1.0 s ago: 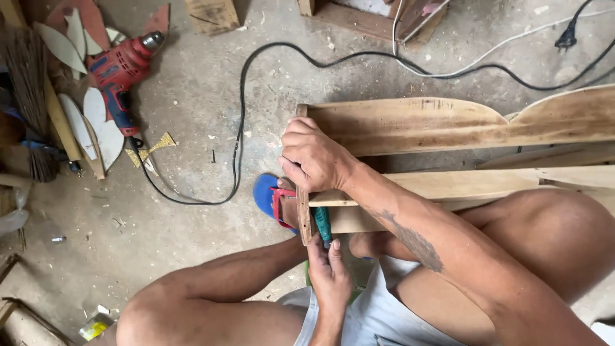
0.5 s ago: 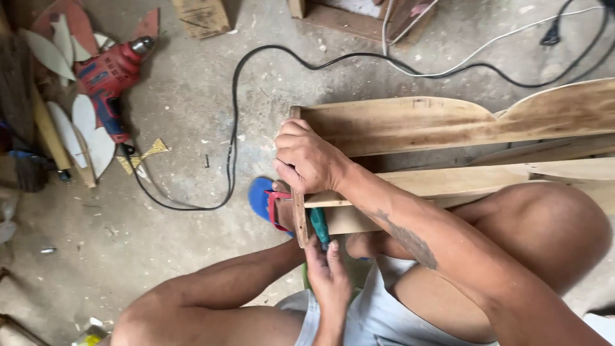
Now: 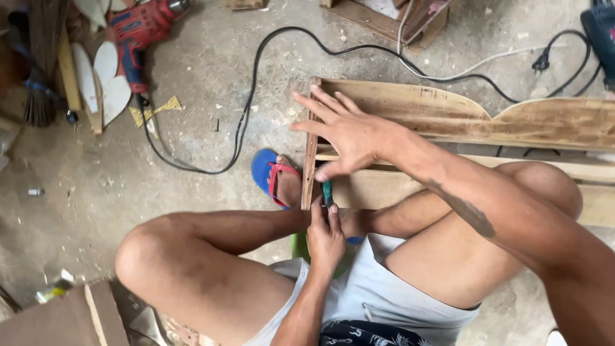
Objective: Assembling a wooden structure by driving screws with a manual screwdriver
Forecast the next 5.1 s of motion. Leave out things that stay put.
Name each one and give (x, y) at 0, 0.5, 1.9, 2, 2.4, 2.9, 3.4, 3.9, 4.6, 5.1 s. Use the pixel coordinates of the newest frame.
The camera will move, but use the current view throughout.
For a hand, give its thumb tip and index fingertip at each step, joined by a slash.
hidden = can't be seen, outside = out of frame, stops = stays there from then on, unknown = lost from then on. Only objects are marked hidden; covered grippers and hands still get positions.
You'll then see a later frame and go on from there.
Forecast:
green-handled screwdriver: (328, 200) (325, 197) (330, 212) (306, 221) (257, 146) (289, 159) (284, 164) (285, 167) (172, 161) (205, 157)
wooden shelf frame with scalloped boards: (456, 149) (447, 154) (441, 154) (441, 149) (462, 140) (452, 141) (445, 132) (441, 135) (442, 143) (423, 144)
left hand: (336, 208)/(328, 195) (329, 205)/(328, 205) (335, 223)/(327, 214) (309, 239)/(306, 227) (272, 154)/(271, 155) (313, 153)/(307, 140) (314, 158)/(307, 160) (314, 162)/(307, 154) (169, 160)/(149, 150) (189, 155)/(134, 164)
right hand: (315, 171)/(292, 121) (343, 157)/(302, 132) (337, 151)/(309, 123) (336, 150)/(320, 114) (337, 173)/(345, 138) (333, 179)/(332, 171) (326, 167)/(340, 145) (323, 169)/(337, 150) (328, 167)/(335, 149) (323, 164)/(330, 147)

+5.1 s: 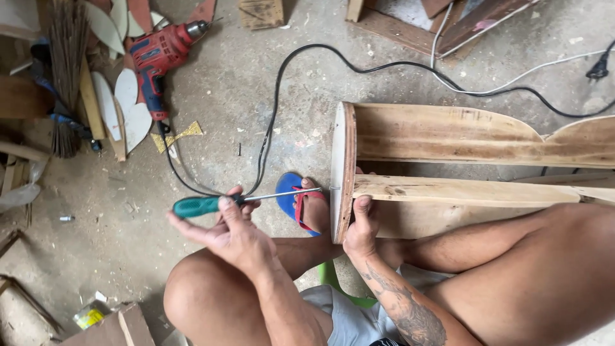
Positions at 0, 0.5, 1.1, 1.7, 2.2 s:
green-handled screwdriver: (235, 200) (245, 185) (258, 179) (257, 181) (251, 184)
left hand: (219, 201)/(165, 216) (233, 182)/(187, 187) (213, 163)/(204, 163) (215, 157)/(213, 158) (200, 169)/(195, 160)
right hand: (358, 196)/(362, 172) (358, 198)/(372, 178) stops

